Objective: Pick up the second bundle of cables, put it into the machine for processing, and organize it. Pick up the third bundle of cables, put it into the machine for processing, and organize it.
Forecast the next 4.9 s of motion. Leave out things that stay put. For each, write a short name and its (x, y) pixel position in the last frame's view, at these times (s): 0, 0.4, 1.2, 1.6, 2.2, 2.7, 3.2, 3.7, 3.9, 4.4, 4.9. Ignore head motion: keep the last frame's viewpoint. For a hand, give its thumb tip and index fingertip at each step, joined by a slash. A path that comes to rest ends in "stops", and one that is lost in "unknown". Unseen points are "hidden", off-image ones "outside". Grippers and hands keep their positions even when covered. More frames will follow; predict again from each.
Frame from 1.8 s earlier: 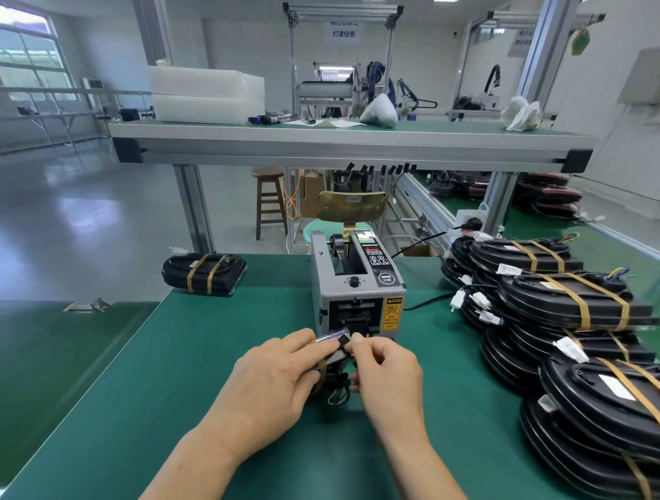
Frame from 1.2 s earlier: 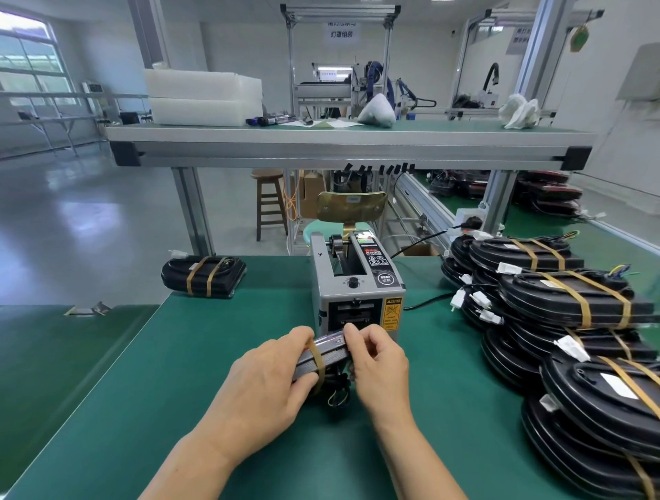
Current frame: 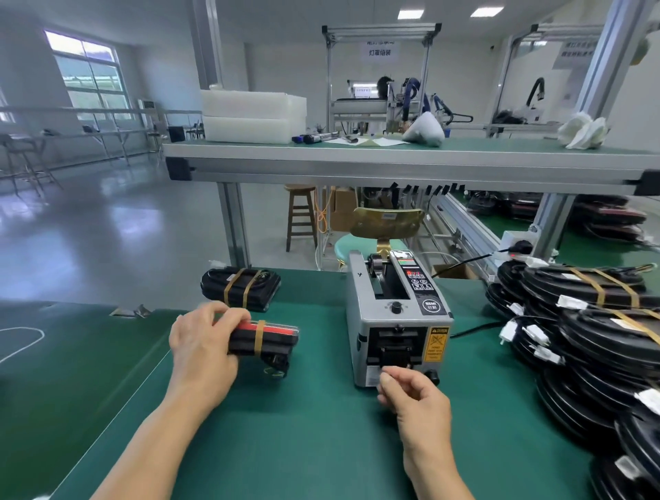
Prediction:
black oval lamp unit with cables and tan bands: (251, 342) (241, 315) (226, 326) (225, 323) stops
black oval lamp unit with cables and tan bands: (619, 340) (619, 340) (619, 340) (619, 340) (619, 340) (619, 340) outside (644, 338) (628, 327) (543, 320) (472, 385)
left hand: (220, 361)/(245, 324) (227, 319)/(229, 289) (222, 307)/(208, 290) (217, 302)/(203, 282) (316, 344)/(324, 342) (450, 374)/(451, 383) (490, 370)/(507, 376) (492, 350)/(491, 355) (464, 363)/(474, 363) (487, 368)/(505, 364) (411, 316)/(448, 346)
right hand: (381, 380)/(382, 373) (288, 380)/(293, 358) (233, 319)/(258, 343) (227, 319)/(252, 342) (326, 356)/(326, 343) (484, 372)/(481, 349) outside outside outside (572, 296)/(586, 290) (497, 347)/(512, 325)

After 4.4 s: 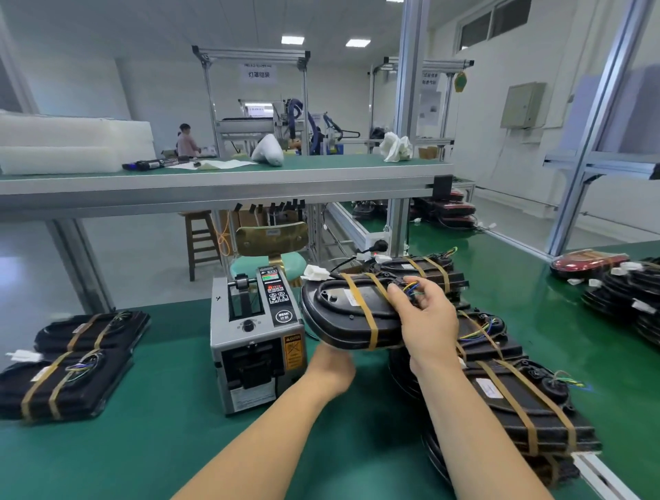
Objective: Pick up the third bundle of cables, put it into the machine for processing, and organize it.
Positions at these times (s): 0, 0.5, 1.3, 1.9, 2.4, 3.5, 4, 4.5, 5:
black oval lamp unit with cables and tan bands: (363, 310) (308, 375) (214, 391) (187, 394) (191, 397) (211, 391) (219, 386) stops
left hand: (345, 362)/(357, 354) (252, 331)/(296, 351) (172, 388)/(187, 358) (139, 396)/(156, 362) (135, 406)/(137, 366) (163, 387)/(157, 355) (159, 378)/(170, 369) (180, 369)/(168, 367) (158, 372)/(161, 367)
right hand: (387, 285)/(399, 277) (329, 343)/(336, 321) (292, 350)/(286, 345) (266, 372)/(261, 378) (259, 359)/(257, 366) (204, 355)/(196, 358) (194, 370)/(184, 380) (191, 372)/(184, 384) (190, 356)/(226, 340)

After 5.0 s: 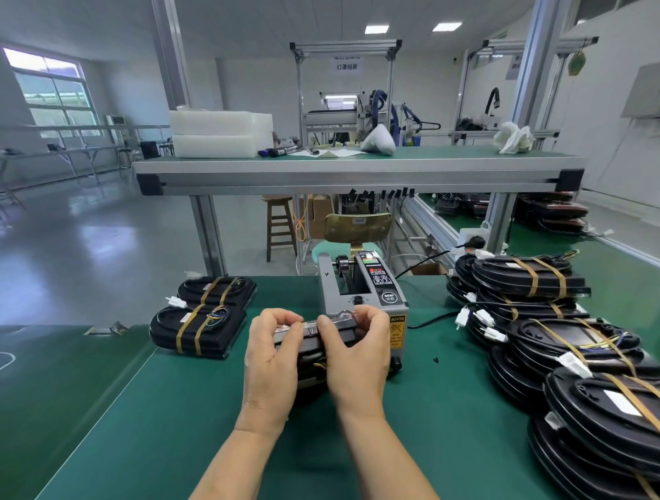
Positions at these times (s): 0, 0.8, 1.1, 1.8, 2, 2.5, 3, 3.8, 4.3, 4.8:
black oval lamp unit with cables and tan bands: (315, 353) (306, 364) (310, 376) (310, 381) (308, 383) (309, 385) (312, 387) (315, 381) stops
left hand: (299, 325)/(302, 322) (273, 346)/(276, 326) (274, 362)/(279, 340) (273, 389)/(265, 334) (272, 392)/(268, 335) (278, 394)/(276, 356) (285, 400)/(281, 372) (281, 397)/(285, 360) stops
right hand: (320, 317)/(349, 308) (324, 386)/(320, 333) (368, 342)/(363, 333) (367, 333)/(367, 338) (370, 333)/(368, 335) (378, 339)/(365, 337) (381, 339)/(378, 339) (273, 388)/(264, 383) (281, 388)/(266, 384) (285, 386)/(269, 380)

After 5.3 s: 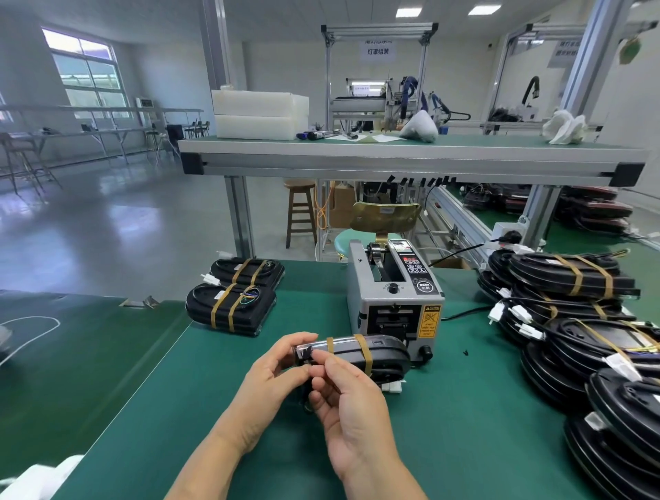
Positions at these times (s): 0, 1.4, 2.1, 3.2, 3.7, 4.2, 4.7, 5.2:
left hand: (313, 369)/(320, 340) (322, 326)/(328, 318) (372, 361)/(365, 318) (360, 374)/(368, 335) (359, 374)/(372, 340) (354, 377)/(383, 334) (367, 370)/(371, 310) (390, 372)/(374, 331)
right hand: (323, 364)/(308, 355) (403, 317)/(402, 323) (397, 324)/(398, 325) (379, 332)/(376, 341) (394, 321)/(396, 337) (413, 337)/(408, 326) (398, 317)/(394, 328) (398, 319)/(394, 322)

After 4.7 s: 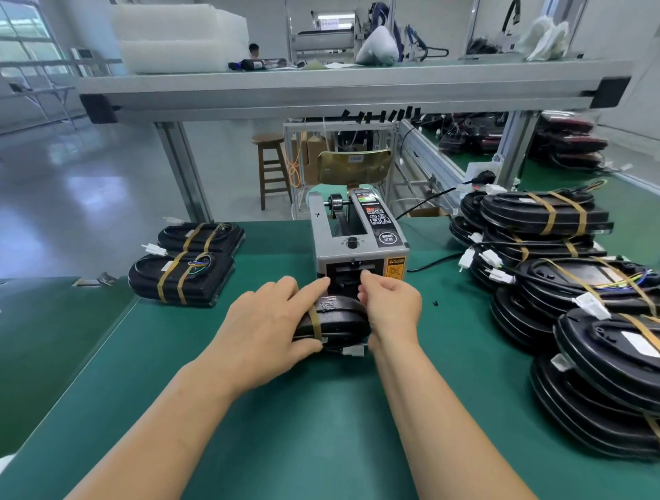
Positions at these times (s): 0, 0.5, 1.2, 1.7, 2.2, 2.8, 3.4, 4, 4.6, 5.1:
black oval lamp unit with cables and tan bands: (313, 324) (300, 327) (297, 316) (273, 318) (270, 318) (268, 319) (269, 320) (271, 319) (299, 321) (336, 319)
left hand: (325, 335)/(327, 269) (350, 335)/(333, 293) (300, 329)/(303, 286) (284, 322)/(287, 285) (283, 323)/(287, 282) (283, 323)/(289, 283) (286, 325)/(295, 289) (277, 315)/(286, 273) (307, 312)/(303, 279) (308, 328)/(310, 281)
right hand: (361, 274)/(356, 286) (361, 276)/(357, 280) (338, 281)/(338, 279) (304, 283)/(304, 287) (297, 285)/(299, 292) (294, 286)/(292, 291) (298, 280)/(313, 277) (369, 284)/(363, 281) (359, 279)/(357, 281) (361, 268)/(356, 270)

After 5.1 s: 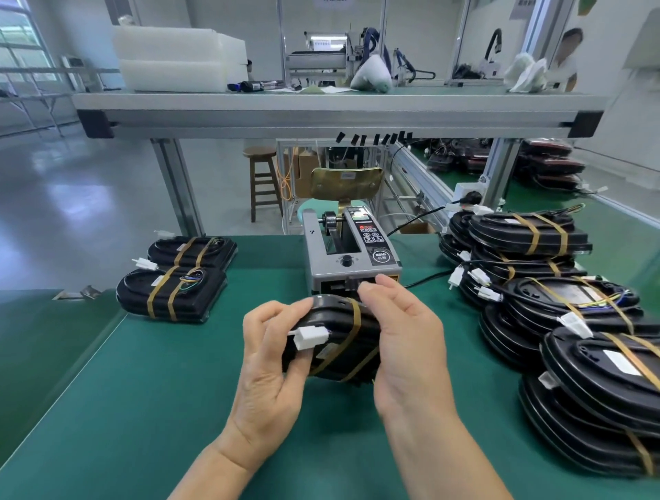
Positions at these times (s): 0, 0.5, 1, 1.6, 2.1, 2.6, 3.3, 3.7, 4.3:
black oval lamp unit with cables and tan bands: (332, 338) (328, 351) (328, 353) (330, 357) (327, 361) (308, 360) (317, 354) stops
left hand: (303, 347)/(307, 300) (305, 378)/(314, 326) (300, 388)/(313, 330) (301, 388)/(318, 337) (273, 393)/(305, 332) (274, 394)/(294, 337) (330, 369)/(335, 322) (331, 372)/(331, 325) (329, 377)/(346, 325)
right hand: (356, 287)/(352, 289) (327, 327)/(323, 335) (334, 334)/(327, 350) (331, 334)/(331, 342) (371, 301)/(365, 300) (357, 295)/(356, 299) (367, 308)/(374, 314) (355, 324)/(353, 330) (348, 331)/(347, 335)

